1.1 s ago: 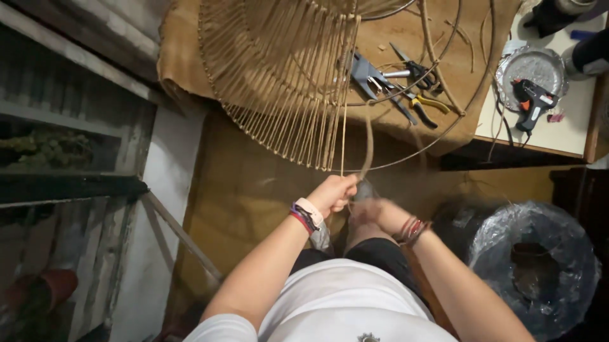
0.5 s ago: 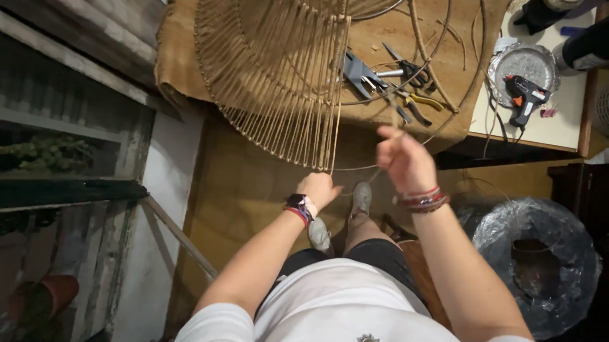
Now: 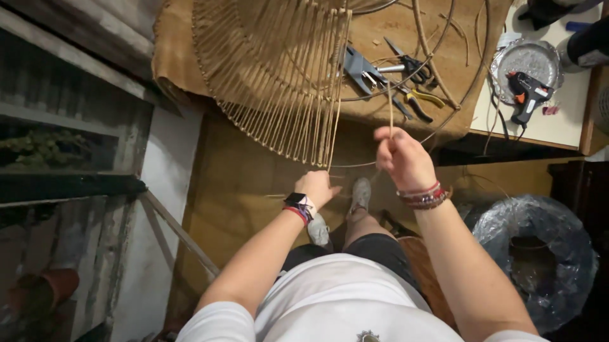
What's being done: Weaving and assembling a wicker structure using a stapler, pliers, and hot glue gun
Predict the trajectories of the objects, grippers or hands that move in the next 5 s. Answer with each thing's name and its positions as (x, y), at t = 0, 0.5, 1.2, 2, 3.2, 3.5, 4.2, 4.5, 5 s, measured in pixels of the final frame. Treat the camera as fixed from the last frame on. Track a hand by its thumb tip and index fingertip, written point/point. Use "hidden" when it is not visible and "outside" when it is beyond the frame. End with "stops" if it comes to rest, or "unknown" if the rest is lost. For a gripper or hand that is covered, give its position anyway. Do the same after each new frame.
long tan wicker strand: (389, 147) (365, 165) (340, 197) (340, 166) (344, 192) (383, 213) (362, 191) (348, 212) (336, 194)
left hand: (341, 188)/(332, 189) (343, 182)/(340, 187) (329, 181)/(337, 177) (335, 168)/(338, 161) (342, 198)/(340, 211) (338, 193)/(336, 203) (343, 202)/(330, 204) (346, 200)/(344, 212) (350, 207)/(344, 209)
right hand: (391, 146)/(372, 147) (376, 159)/(366, 162) (363, 208)/(349, 198) (353, 162)/(345, 161) (368, 211)/(371, 208) (367, 204)/(349, 196) (370, 203)/(355, 193) (371, 214)/(371, 212) (365, 208)/(357, 199)

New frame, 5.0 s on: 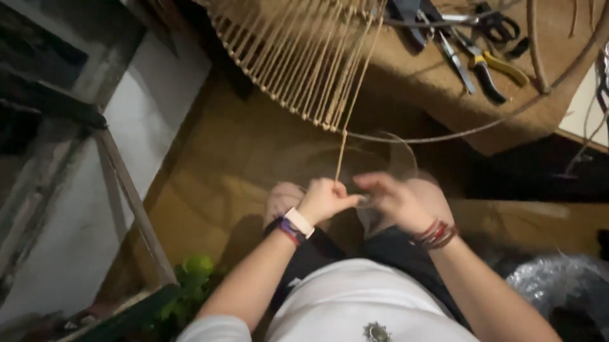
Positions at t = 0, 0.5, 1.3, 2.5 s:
long tan wicker strand: (339, 173) (366, 186) (353, 194) (334, 160)
left hand: (353, 197)/(344, 200) (345, 195)/(328, 192) (350, 187)/(341, 190) (348, 190)/(335, 196)
right hand: (376, 199)/(367, 184) (396, 199)/(373, 168) (369, 179)/(356, 182) (370, 196)/(359, 174)

